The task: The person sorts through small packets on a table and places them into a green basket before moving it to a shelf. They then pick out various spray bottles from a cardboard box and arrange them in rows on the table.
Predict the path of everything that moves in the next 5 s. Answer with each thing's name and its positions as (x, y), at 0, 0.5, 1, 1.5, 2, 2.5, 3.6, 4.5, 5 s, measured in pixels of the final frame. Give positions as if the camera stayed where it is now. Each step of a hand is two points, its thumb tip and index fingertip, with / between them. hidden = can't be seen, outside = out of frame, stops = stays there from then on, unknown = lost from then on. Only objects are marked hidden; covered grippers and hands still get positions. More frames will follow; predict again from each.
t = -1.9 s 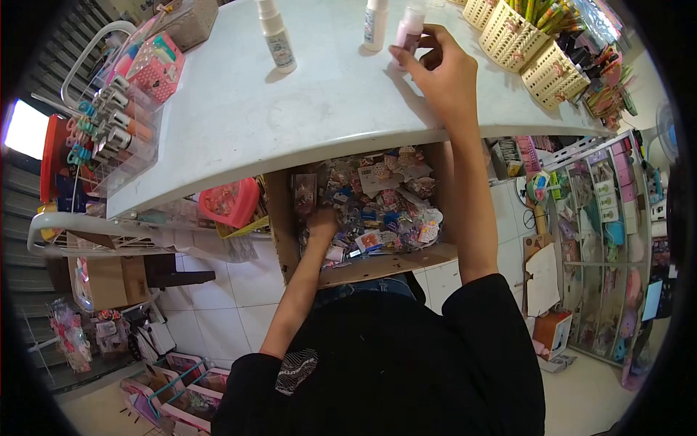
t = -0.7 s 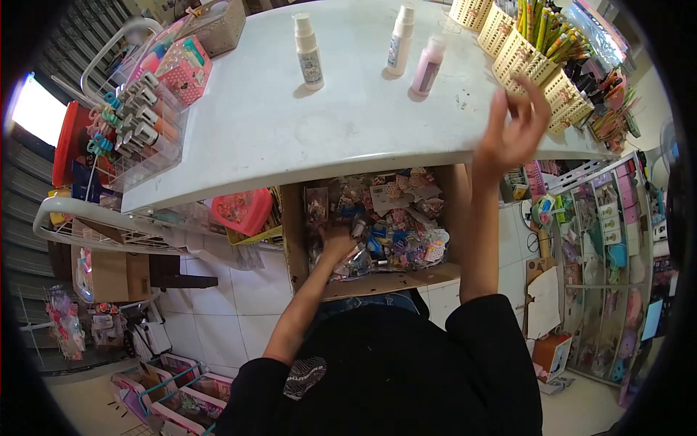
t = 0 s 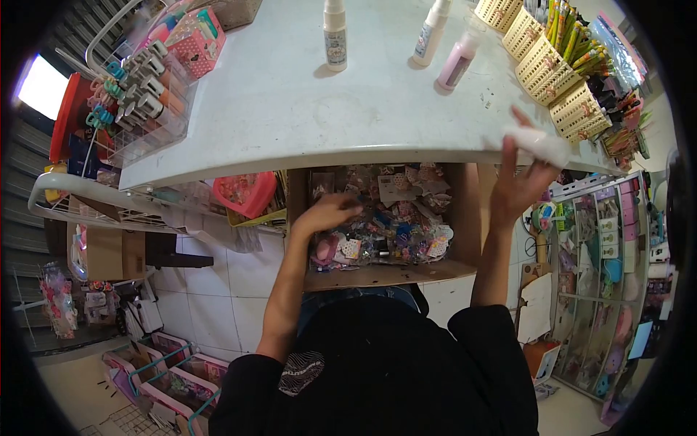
frosted bottle with red-pink label: (538, 145) (512, 87) stops
white spray bottle with yellow label: hidden hidden hidden hidden hidden (415, 200) (390, 49) stops
left hand: (359, 211)/(358, 201) (421, 212)/(411, 184) (390, 226)/(386, 201) (372, 242)/(368, 229) (366, 199)/(365, 189) (366, 198)/(361, 191) (350, 199)/(341, 190) (335, 197)/(326, 185) (340, 198)/(332, 182)
right hand: (499, 138)/(529, 128) (493, 95)/(517, 90) (519, 135)/(543, 131) (391, 214)/(381, 202) (402, 190)/(402, 183) (421, 202)/(404, 207) (378, 67)/(405, 33) (422, 187)/(433, 169) (361, 228)/(371, 199)

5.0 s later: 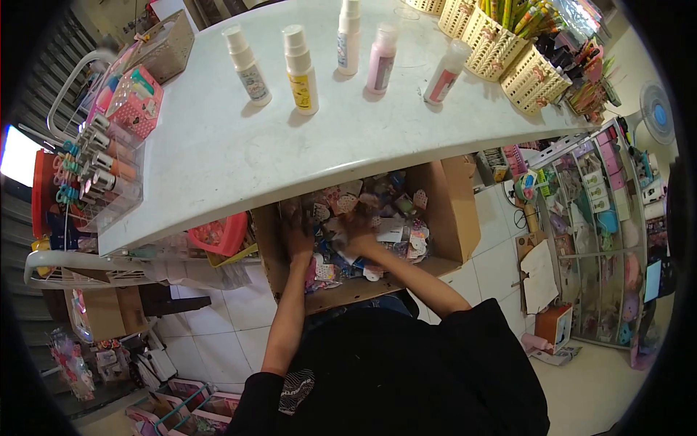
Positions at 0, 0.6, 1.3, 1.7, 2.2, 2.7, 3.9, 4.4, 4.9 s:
left hand: (309, 220)/(299, 206) (298, 208)/(291, 196) (314, 194)/(307, 184) (348, 221)/(326, 198) (397, 266)/(392, 251) (312, 272)/(301, 260) (313, 234)/(315, 231) (377, 252)/(361, 240) (304, 264)/(304, 268)
right hand: (337, 244)/(341, 214) (366, 172)/(370, 148) (362, 258)/(353, 238) (364, 196)/(361, 179) (324, 259)/(299, 241) (351, 202)/(346, 184) (338, 241)/(337, 225) (304, 242)/(297, 237) (304, 260)/(289, 253)

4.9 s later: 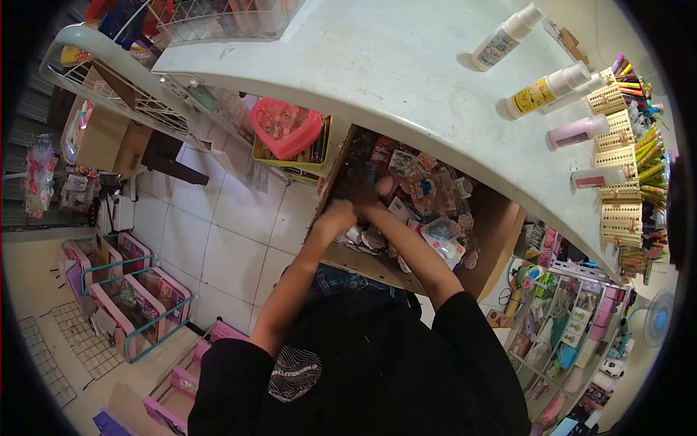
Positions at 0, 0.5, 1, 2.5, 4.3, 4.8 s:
peach bottle with clear cap: hidden hidden hidden (395, 200) (485, 222) (485, 221)
left hand: (352, 215)/(346, 217) (370, 174)/(373, 169) (357, 200)/(346, 173) (399, 203)/(376, 205) (499, 271)/(476, 284) (500, 268)/(479, 282)
right hand: (345, 208)/(335, 193) (362, 217)/(355, 205) (394, 234)/(395, 225) (491, 260)/(474, 241) unknown

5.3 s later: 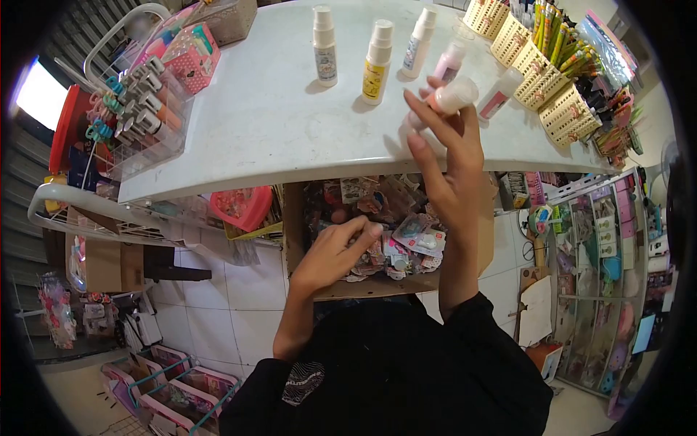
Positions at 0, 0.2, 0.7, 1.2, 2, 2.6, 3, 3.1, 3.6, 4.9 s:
peach bottle with clear cap: (441, 102) (425, 92) stops
left hand: (367, 220)/(366, 239) (348, 232)/(337, 238) (335, 252)/(330, 254) (332, 224)/(333, 237) (352, 258)/(359, 246) (356, 265)/(349, 239) (347, 264)/(346, 240) (348, 264)/(346, 241) (353, 270)/(345, 252) (305, 211)/(307, 206)
right hand: (410, 139)/(411, 103) (399, 125)/(401, 95) (437, 198)/(433, 188) (362, 269)/(362, 268) (360, 246)/(368, 256) (365, 249)/(367, 243) (372, 238)/(378, 226) (375, 238)/(378, 223) (384, 227)/(386, 220) (323, 250)/(327, 249)

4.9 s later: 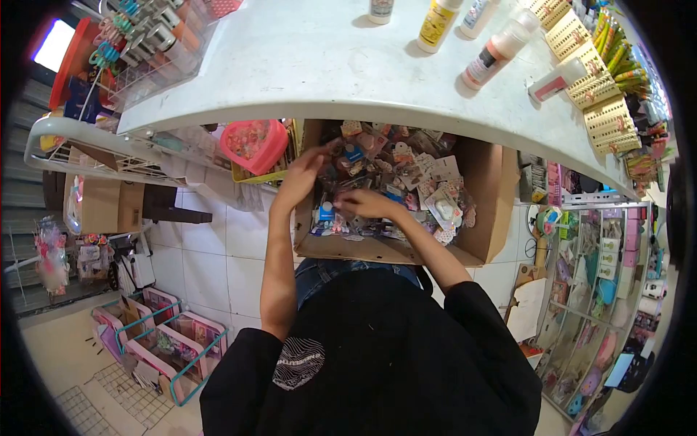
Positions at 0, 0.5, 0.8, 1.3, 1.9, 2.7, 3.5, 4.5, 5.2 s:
left hand: (324, 159)/(326, 154) (303, 160)/(309, 148) (300, 160)/(305, 147) (300, 158)/(304, 147) (325, 179)/(331, 174) (353, 205)/(353, 202) (392, 224)/(395, 204) (438, 203)/(441, 200) (396, 57)/(379, 38)
right hand: (336, 205)/(340, 204) (317, 226)/(319, 220) (316, 226)/(317, 213) (330, 225)/(330, 220) (407, 196)/(404, 212) (406, 211)/(403, 202) (435, 206)/(438, 219) (438, 243)/(440, 240) (521, 208)/(514, 213)

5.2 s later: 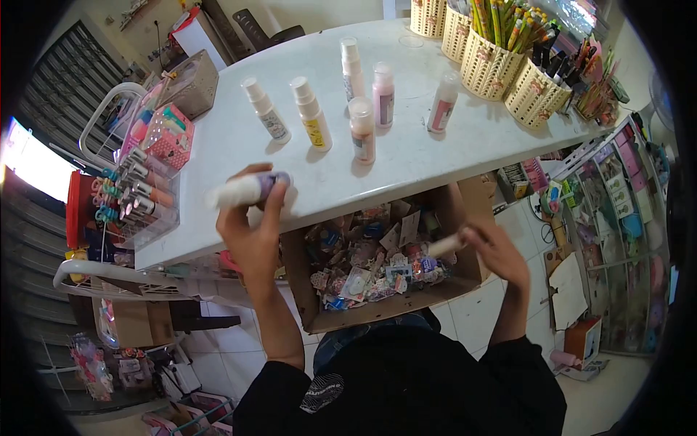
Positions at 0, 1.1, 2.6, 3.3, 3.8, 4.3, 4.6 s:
white spray bottle with purple label: (249, 190) (271, 152) stops
beige bottle with clear cap: (448, 244) (405, 127) stops
slim white spray bottle with pink label: hidden hidden (433, 258) (494, 256) (499, 122) (467, 93) (464, 91)
white-capped bottle with pink-purple label: hidden hidden hidden hidden hidden (447, 259) (421, 260)
left hand: (284, 185)/(270, 175) (301, 170)/(270, 158) (419, 274)/(422, 264) (439, 277)/(437, 269) (439, 272)/(440, 260) (448, 270)/(450, 258) (435, 271)/(438, 250)
right hand: (462, 234)/(464, 238) (403, 122)/(390, 90) (425, 256)/(422, 255) (493, 270)/(484, 257) (551, 109)/(492, 98) (496, 71)/(462, 82) (492, 74)/(462, 84)

